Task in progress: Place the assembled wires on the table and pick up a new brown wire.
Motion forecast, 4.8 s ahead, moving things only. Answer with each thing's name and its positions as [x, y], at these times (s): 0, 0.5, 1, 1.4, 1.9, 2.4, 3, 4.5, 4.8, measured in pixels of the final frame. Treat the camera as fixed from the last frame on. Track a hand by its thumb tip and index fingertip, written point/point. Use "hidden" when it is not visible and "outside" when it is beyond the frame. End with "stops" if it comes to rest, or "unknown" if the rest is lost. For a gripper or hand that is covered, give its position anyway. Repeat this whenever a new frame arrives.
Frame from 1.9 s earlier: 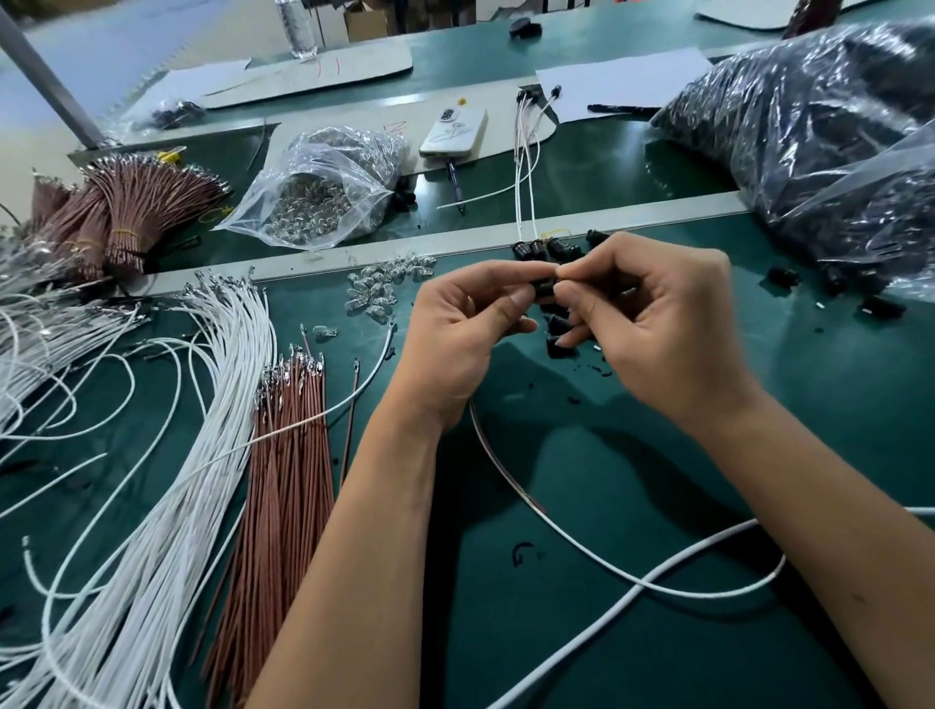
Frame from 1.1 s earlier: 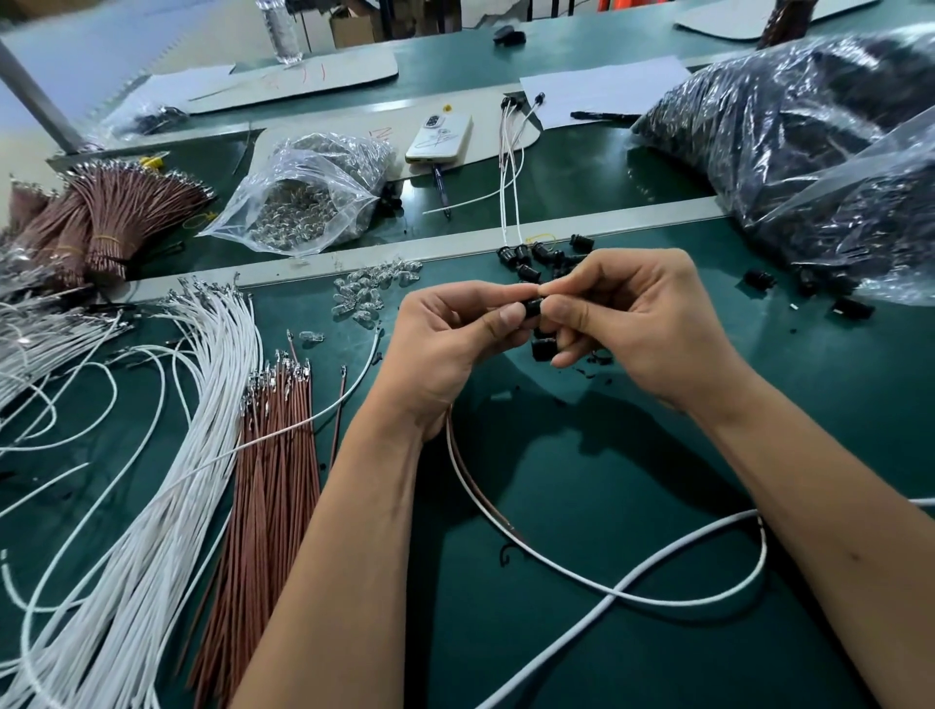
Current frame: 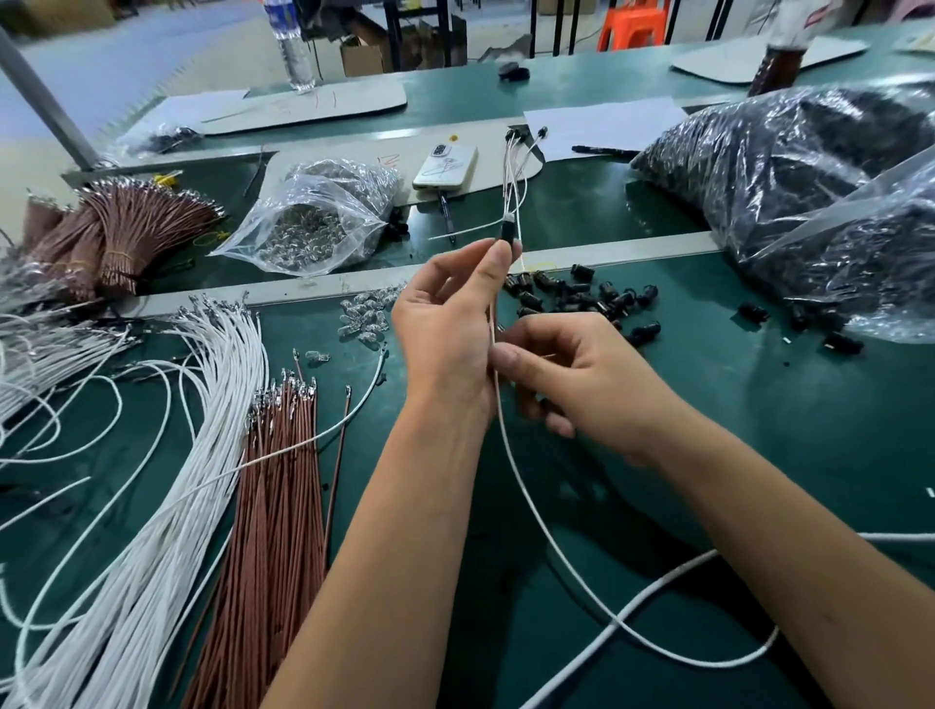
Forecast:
black connector with white and brown wires: [507, 234] [539, 103] [508, 127] [510, 138] stops
black connector: hidden hidden hidden hidden hidden hidden [541, 332] [484, 317] [497, 326]
brown wire: [339, 453] [339, 453] [339, 453] [339, 453] [399, 482] [463, 512] [632, 248] [649, 269] [655, 263]
left hand: [511, 256]/[501, 253] [542, 233]/[566, 254] [506, 205]/[493, 229] [507, 311]/[487, 315] [357, 320]/[339, 319] [278, 351]/[262, 354] [554, 339]/[546, 339] [484, 330]/[510, 297] [484, 331]/[494, 331]
right hand: [493, 345]/[498, 373] [537, 127]/[524, 128] [518, 130]/[523, 135] [528, 202]/[524, 210] [382, 423]/[404, 428] [369, 441]/[393, 440] [624, 259]/[635, 252] [590, 279]/[599, 278] [581, 286]/[605, 270]

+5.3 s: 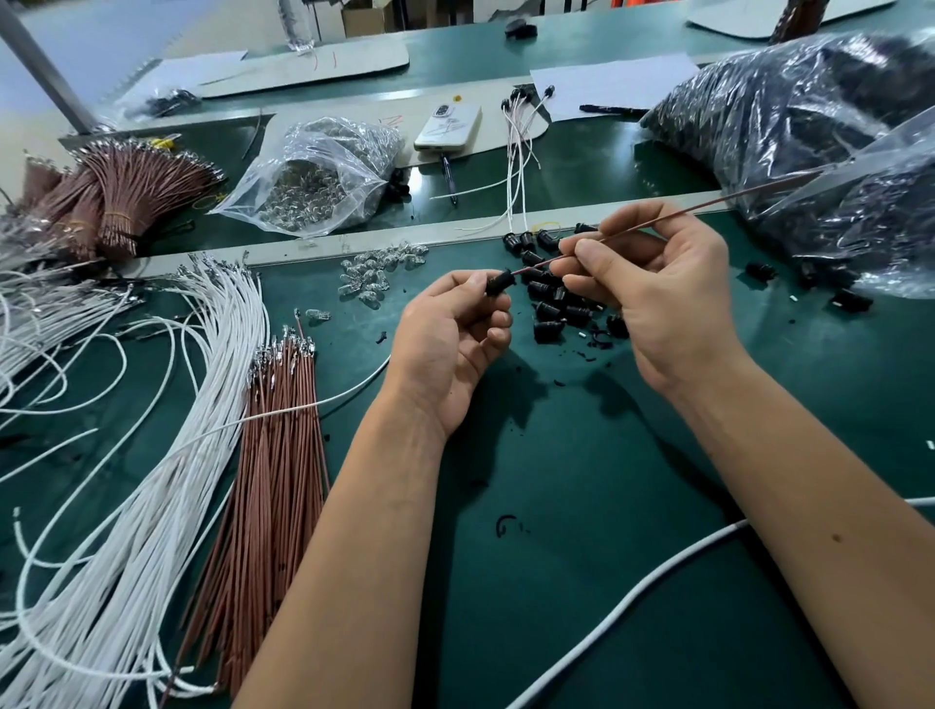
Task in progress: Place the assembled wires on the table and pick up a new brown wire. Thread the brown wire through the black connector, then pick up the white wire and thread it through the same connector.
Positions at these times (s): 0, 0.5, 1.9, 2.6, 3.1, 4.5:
black connector: [500, 282] [510, 285] [518, 282] [548, 313] hidden hidden
brown wire: [665, 218] [672, 217] [647, 228] [621, 224] hidden [455, 351]
white wire: [190, 441] [190, 441] [190, 441] [190, 441] [190, 441] [546, 291]
left hand: [485, 284]/[502, 286] [497, 282]/[508, 280] [522, 295]/[517, 279] [563, 321]/[544, 311] [499, 251]/[477, 258] [493, 206]/[484, 206]
right hand: [580, 245]/[604, 230] [578, 249]/[605, 232] [563, 260]/[591, 249] [534, 287]/[551, 296] [514, 316]/[521, 328] [510, 249]/[518, 299]

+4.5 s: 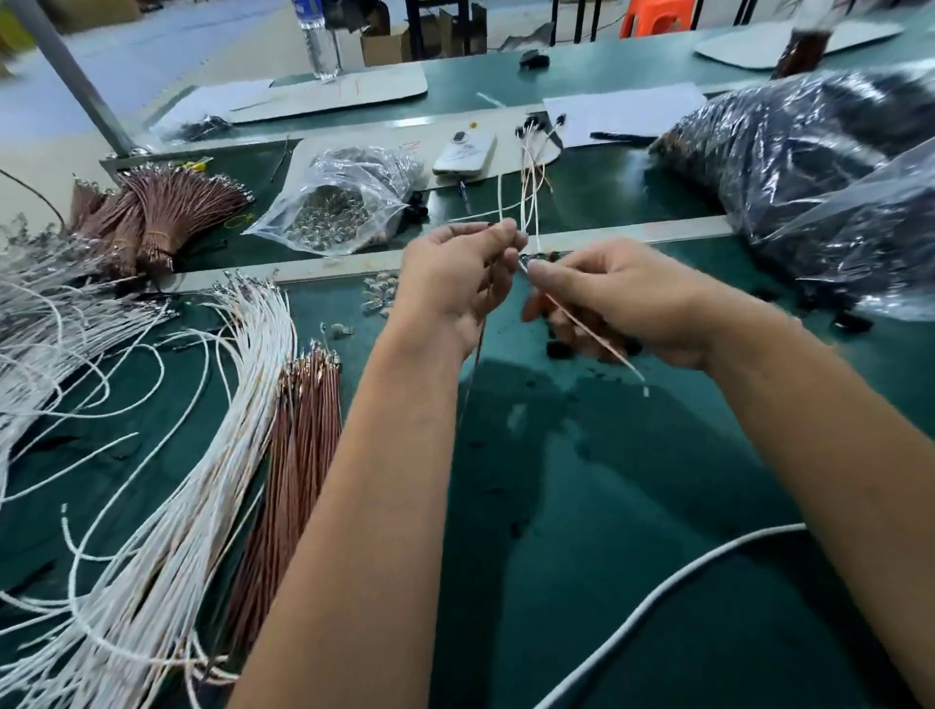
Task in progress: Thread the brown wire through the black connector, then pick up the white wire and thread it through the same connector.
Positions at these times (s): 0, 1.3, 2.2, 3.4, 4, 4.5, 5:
black connector: hidden [532, 300] [552, 303] [558, 313] [561, 303] [573, 308] [549, 273]
brown wire: [473, 365] [465, 415] hidden hidden hidden [492, 404] [512, 392]
white wire: [562, 311] [635, 246] [645, 255] [664, 250] [688, 224] [658, 239] [598, 199]
left hand: [513, 232]/[505, 231] [537, 331]/[531, 302] [541, 306]/[557, 300] [542, 325]/[550, 306] [547, 318]/[550, 302] [564, 324]/[549, 306] [550, 296]/[545, 262]
right hand: [529, 272]/[534, 317] [585, 270]/[583, 280] [590, 257]/[594, 291] [571, 273]/[588, 310] [602, 255]/[594, 286] [580, 262]/[552, 289] [540, 303]/[549, 320]

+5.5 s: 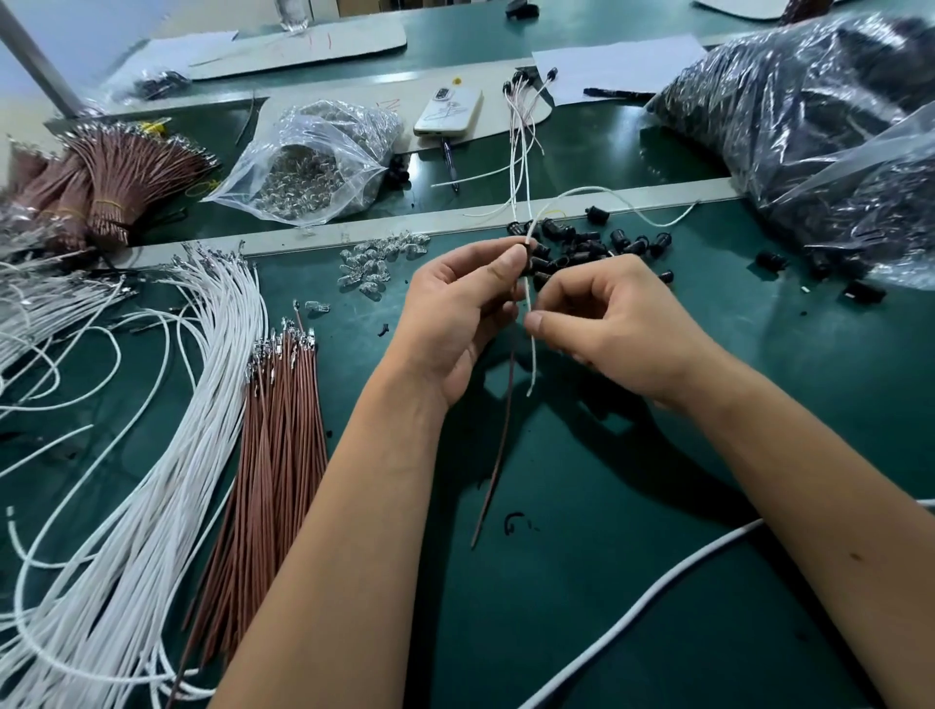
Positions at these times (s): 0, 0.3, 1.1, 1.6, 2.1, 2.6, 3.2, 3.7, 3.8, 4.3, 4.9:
black connector: [526, 256] [525, 248] [522, 239] [515, 235] [535, 249] [553, 263] [527, 252] [531, 249] [534, 250] [545, 257] [540, 255]
brown wire: [505, 417] [520, 405] [517, 398] [524, 397] [538, 403] [536, 388] [541, 390] [527, 374] [525, 372] [537, 380] [538, 377]
white wire: [577, 192] [532, 241] [584, 408] [589, 428] [595, 484] [604, 486] [591, 513] [584, 523] stops
left hand: [520, 262]/[529, 252] [521, 246]/[525, 237] [518, 242]/[531, 236] [510, 238]/[515, 232] [529, 250]/[529, 238] [548, 260]/[554, 253] [525, 237]/[523, 234] [523, 231]/[525, 225] [525, 231]/[528, 222] [537, 240]/[533, 225] [539, 242]/[526, 233]
right hand: [525, 321]/[546, 341] [527, 288]/[536, 321] [533, 368]/[571, 391] [512, 323]/[544, 346] [518, 329]/[549, 356] [529, 281]/[563, 318] [511, 315]/[536, 330] [523, 303]/[524, 325] [524, 300]/[529, 325] [534, 286]/[547, 300] [536, 282]/[536, 298]

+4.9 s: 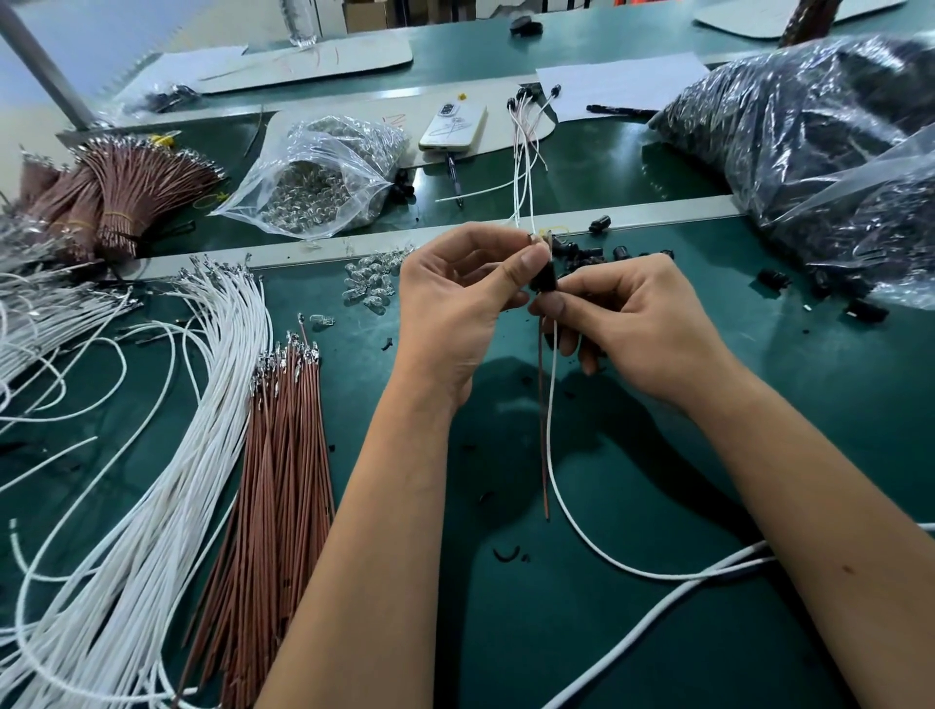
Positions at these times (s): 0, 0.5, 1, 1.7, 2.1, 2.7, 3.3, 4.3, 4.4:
black connector: [544, 275] [542, 286] [503, 278] [543, 286] [547, 284] [551, 283] [543, 278] stops
brown wire: [541, 395] [538, 397] [534, 392] [582, 392] [584, 391] [592, 390] [592, 383] stops
white wire: [592, 545] [602, 541] [695, 396] [562, 303] [563, 301] [567, 301] [557, 295] stops
left hand: [543, 262]/[530, 253] [547, 267]/[532, 256] [495, 248]/[492, 258] [537, 273]/[528, 266] [541, 274]/[534, 264] [541, 286]/[526, 276] [534, 282]/[517, 272] [533, 286]/[516, 266] [533, 291]/[513, 264]
right hand: [539, 300]/[539, 315] [545, 306]/[541, 322] [521, 289]/[525, 322] [562, 298]/[557, 297] [563, 296]/[559, 294] [564, 294]/[557, 290] [558, 298]/[558, 298] [566, 291]/[564, 291] [565, 292]/[562, 291]

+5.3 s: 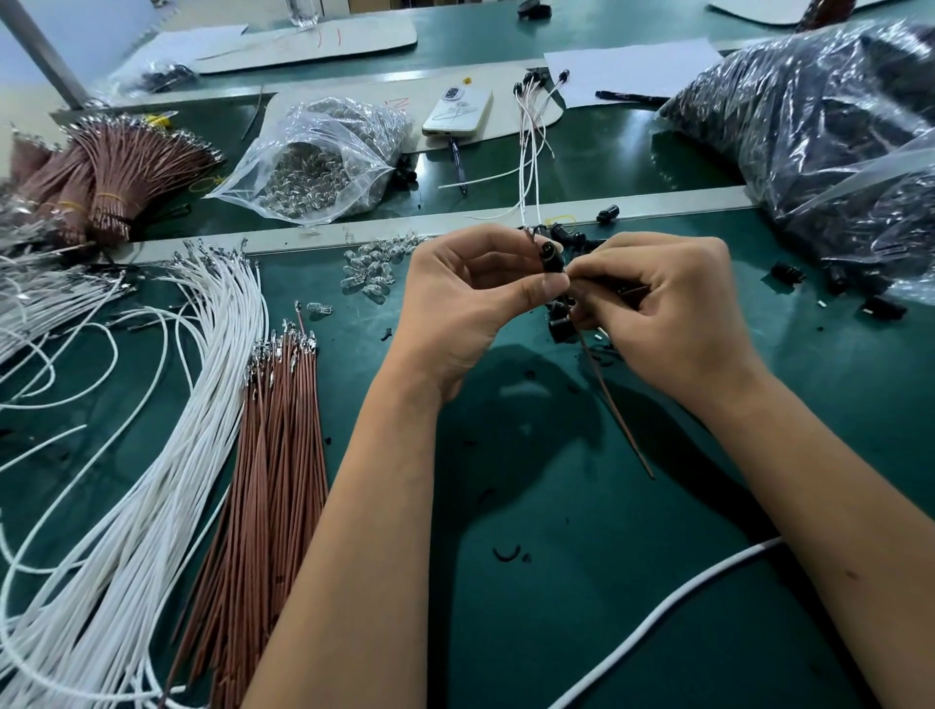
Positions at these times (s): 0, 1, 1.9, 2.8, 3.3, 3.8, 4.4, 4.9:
left hand: [562, 297]/[548, 270] [553, 293]/[533, 264] [570, 291]/[567, 246] [532, 256]/[538, 252] [571, 288]/[563, 253] [576, 289]/[562, 252] [568, 290]/[545, 258] [564, 289]/[547, 245]
right hand: [576, 282]/[568, 282] [571, 280]/[568, 280] [578, 263]/[571, 257] [571, 265]/[569, 276] [580, 259]/[570, 254] [585, 248]/[568, 248] stops

